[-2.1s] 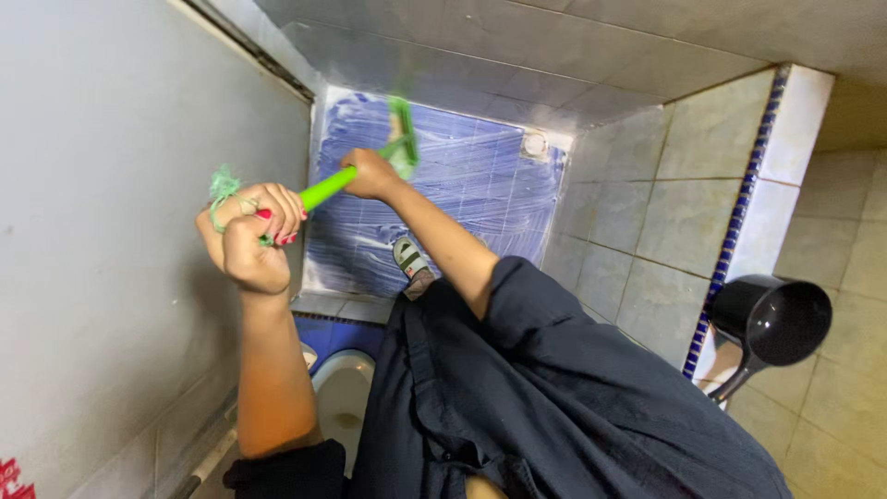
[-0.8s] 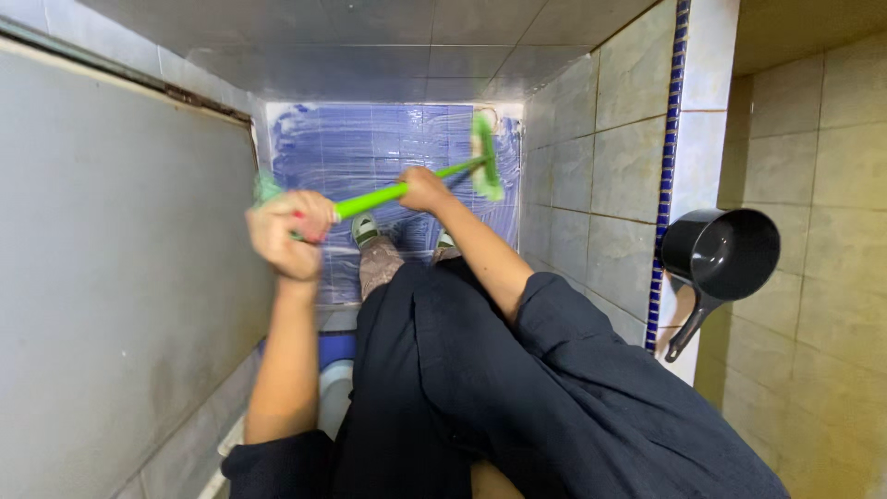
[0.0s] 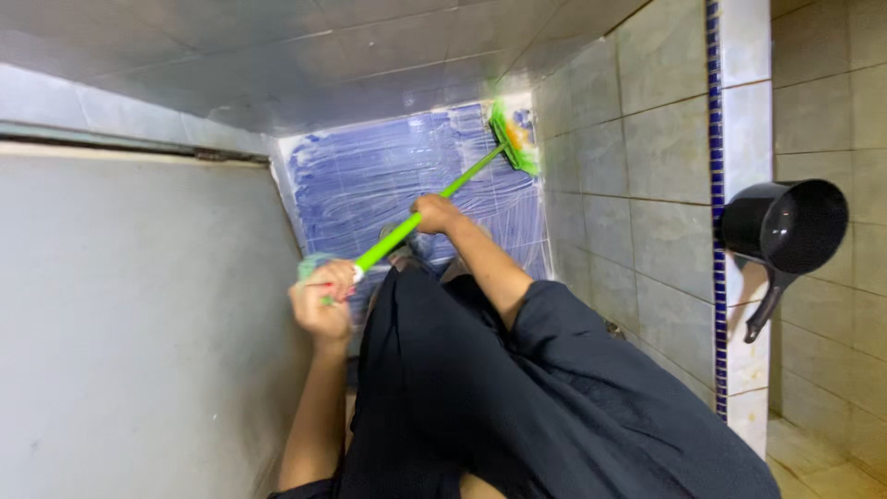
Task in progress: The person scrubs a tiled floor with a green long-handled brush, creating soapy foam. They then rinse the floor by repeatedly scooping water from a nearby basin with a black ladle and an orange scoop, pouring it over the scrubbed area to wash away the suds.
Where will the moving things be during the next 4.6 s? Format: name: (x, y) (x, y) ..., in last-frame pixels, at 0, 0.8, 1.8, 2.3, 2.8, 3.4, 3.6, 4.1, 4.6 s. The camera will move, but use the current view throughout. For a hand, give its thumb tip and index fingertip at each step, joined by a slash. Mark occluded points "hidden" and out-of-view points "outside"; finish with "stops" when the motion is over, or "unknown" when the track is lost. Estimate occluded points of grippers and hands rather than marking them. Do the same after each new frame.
green long-handled brush: (416, 220) (408, 217) (423, 224) (414, 222) (421, 202) (305, 98) (293, 96) (236, 91) (262, 147)
left hand: (326, 280)/(328, 294) (328, 270)/(319, 285) (346, 274)/(337, 289) (336, 273)/(329, 292) (319, 234)/(327, 254) outside outside outside outside
right hand: (410, 224)/(416, 220) (401, 222)/(404, 216) (417, 221)/(422, 218) (406, 229)/(407, 223) (416, 200)/(418, 194) (288, 101)/(317, 113) (276, 106)/(297, 107) (269, 109)/(277, 74) (291, 106)/(289, 47)

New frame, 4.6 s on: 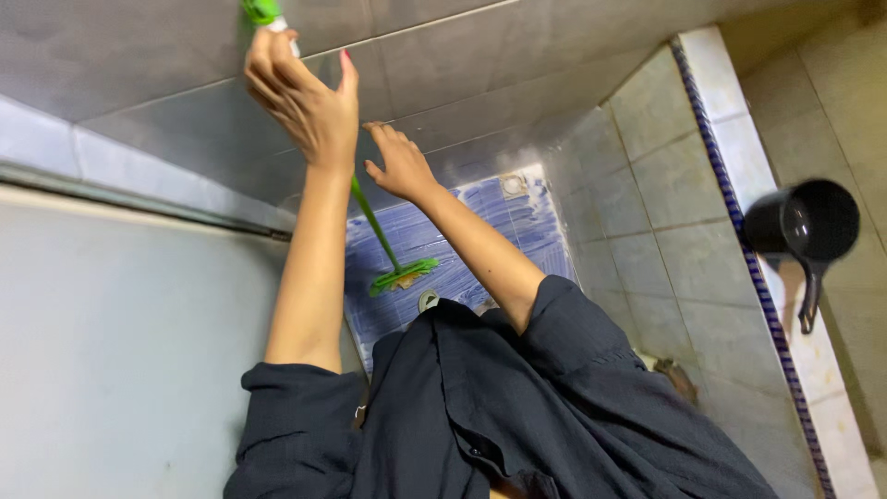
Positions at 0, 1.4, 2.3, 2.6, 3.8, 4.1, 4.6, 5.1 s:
green long-handled brush: (356, 191) (405, 226) stops
black ladle: (802, 226) (775, 213) (817, 240) (803, 255) (790, 296) (760, 258) (749, 166) (814, 82)
left hand: (346, 55)/(291, 35) (810, 176)/(847, 125) (863, 154)/outside (818, 158)/(844, 128) (802, 197)/(813, 163) (756, 206)/(759, 173) (772, 136)/(761, 99) (755, 72)/(754, 25)
right hand: (370, 166)/(370, 124) (800, 252)/(807, 274) (823, 255)/(835, 261) (808, 265)/(823, 265) (803, 295)/(792, 303) (789, 273)/(770, 281) (781, 192)/(770, 200) (850, 114)/(842, 133)

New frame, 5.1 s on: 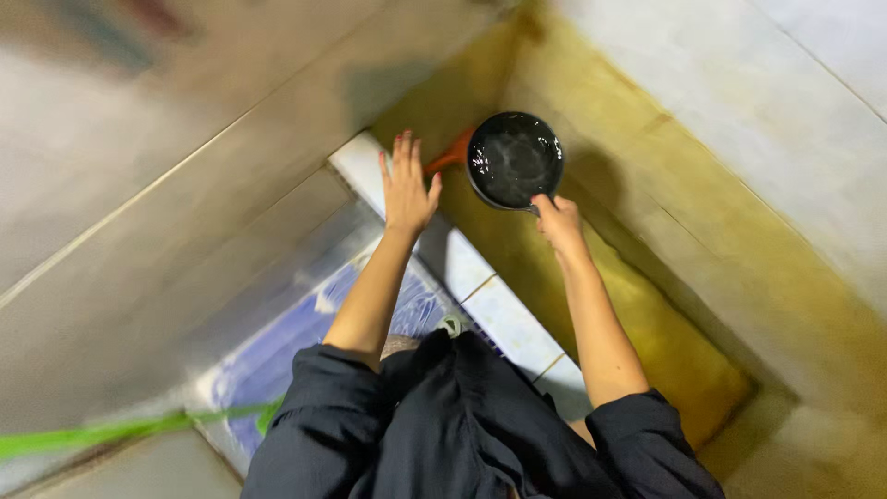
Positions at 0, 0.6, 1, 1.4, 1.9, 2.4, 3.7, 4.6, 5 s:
green long-handled brush: (139, 430) (139, 430) (139, 430) (139, 430) (139, 430) (139, 430) (139, 430) (23, 407) outside
black ladle: (514, 162) (352, 204) (314, 204) (314, 218) (399, 225) (384, 167) (175, 273) (238, 262) (289, 294)
left hand: (438, 175)/(414, 137) (224, 301)/(175, 286) (211, 362)/(164, 356) (247, 385)/(205, 384) (268, 393)/(225, 394) (250, 340)/(201, 335) (109, 388)/(59, 373) (118, 371)/(112, 353) (86, 412)/(78, 396)
right hand: (536, 195)/(538, 211) (380, 219)/(389, 233) (334, 205)/(342, 219) (357, 235)/(369, 247) (416, 222)/(424, 236) (409, 169)/(413, 179) (229, 274)/(240, 280) (269, 266)/(273, 273) (297, 296)/(300, 298)

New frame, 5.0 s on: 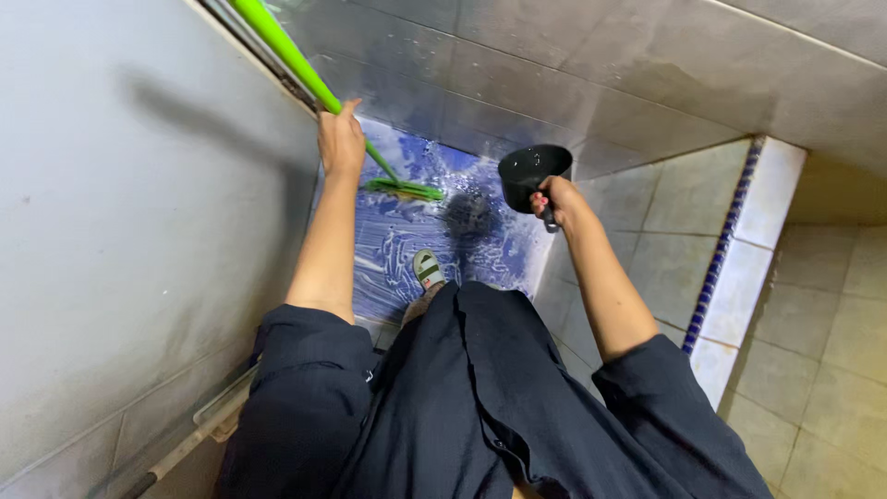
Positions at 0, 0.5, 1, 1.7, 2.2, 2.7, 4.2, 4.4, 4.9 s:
green long-handled brush: (334, 107) (301, 119) (278, 153) (295, 155) (291, 77) (274, 46) hidden hidden hidden
black ladle: (535, 177) (408, 75) (490, 173) (410, 49) (527, 105) (552, 126) (811, 402) (781, 419) (701, 398)
left hand: (352, 118)/(357, 101) (325, 131)/(331, 112) (302, 160)/(308, 141) (315, 166)/(325, 149) (305, 90)/(315, 71) (300, 46)/(283, 20) (777, 313)/(842, 295) (773, 317)/(833, 307) (763, 327)/(808, 318)
right hand: (537, 184)/(541, 189) (431, 97)/(436, 107) (490, 182)/(493, 187) (402, 127)/(411, 106) (511, 170)/(521, 154) (532, 189)/(538, 179) (768, 413)/(745, 415) (750, 425)/(729, 424) (685, 411)/(692, 432)

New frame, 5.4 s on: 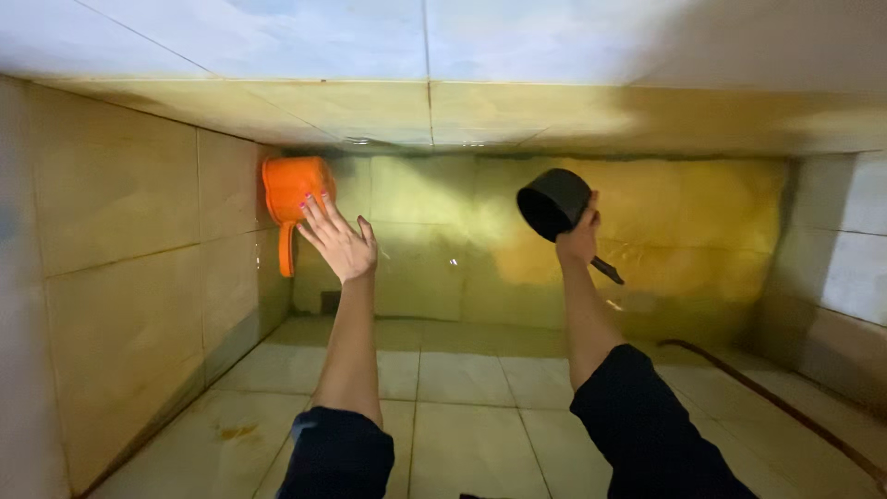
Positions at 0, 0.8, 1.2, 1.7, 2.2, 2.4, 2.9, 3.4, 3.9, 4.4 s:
black ladle: (556, 205) (455, 245) (454, 249) (472, 237) (459, 231) (463, 232) (491, 238) (371, 379) outside outside
orange heart-shaped scoop: (297, 189) (296, 187) (307, 188) (339, 203) (366, 228) (379, 231) (366, 241) outside outside outside
left hand: (358, 218)/(320, 194) (306, 254)/(277, 242) (320, 238)/(303, 234) (357, 257)/(343, 250) (373, 247)/(374, 259) (380, 257)/(385, 270) (369, 282)/(378, 294) outside outside outside
right hand: (569, 238)/(598, 194) (475, 261)/(473, 242) (474, 267)/(476, 240) (485, 264)/(493, 235) (467, 238)/(480, 220) (475, 259)/(484, 230) (518, 282)/(522, 236) (453, 436)/(433, 353) outside outside

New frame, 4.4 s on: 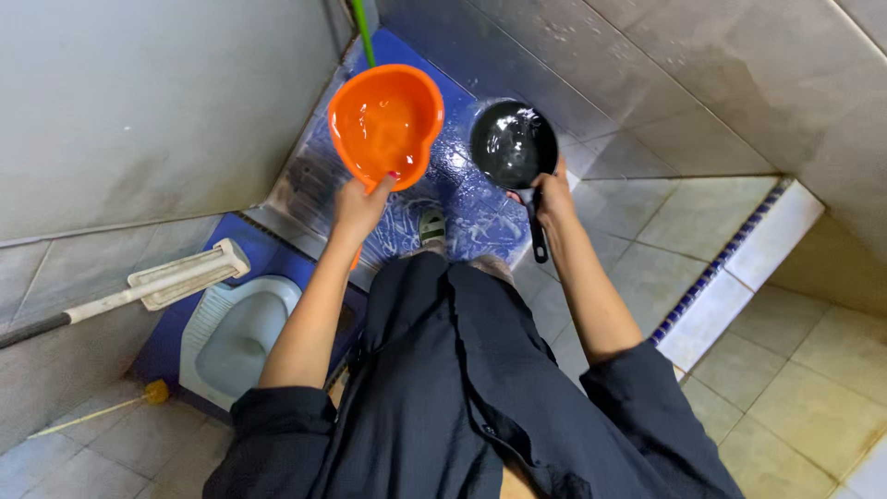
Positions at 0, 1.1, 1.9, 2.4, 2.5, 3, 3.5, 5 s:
black ladle: (514, 147) (440, 62) (413, 43) (291, 64) (289, 69) (359, 104) (250, 125) (257, 161)
orange heart-shaped scoop: (385, 126) (274, 189) (284, 246) (262, 281) (256, 286) (243, 317) (245, 327) (442, 298)
left hand: (393, 176)/(387, 169) (314, 216)/(322, 222) (325, 258)/(342, 266) (302, 286)/(321, 291) (296, 291)/(315, 294) (281, 318)/(300, 318) (283, 322)/(304, 323) (457, 259)/(470, 253)
right hand: (535, 183)/(554, 147) (453, 75)/(481, 37) (428, 57)/(444, 7) (325, 85)/(309, 19) (321, 85)/(317, 36) (365, 121)/(368, 61) (285, 141)/(264, 93) (287, 136)/(256, 139)

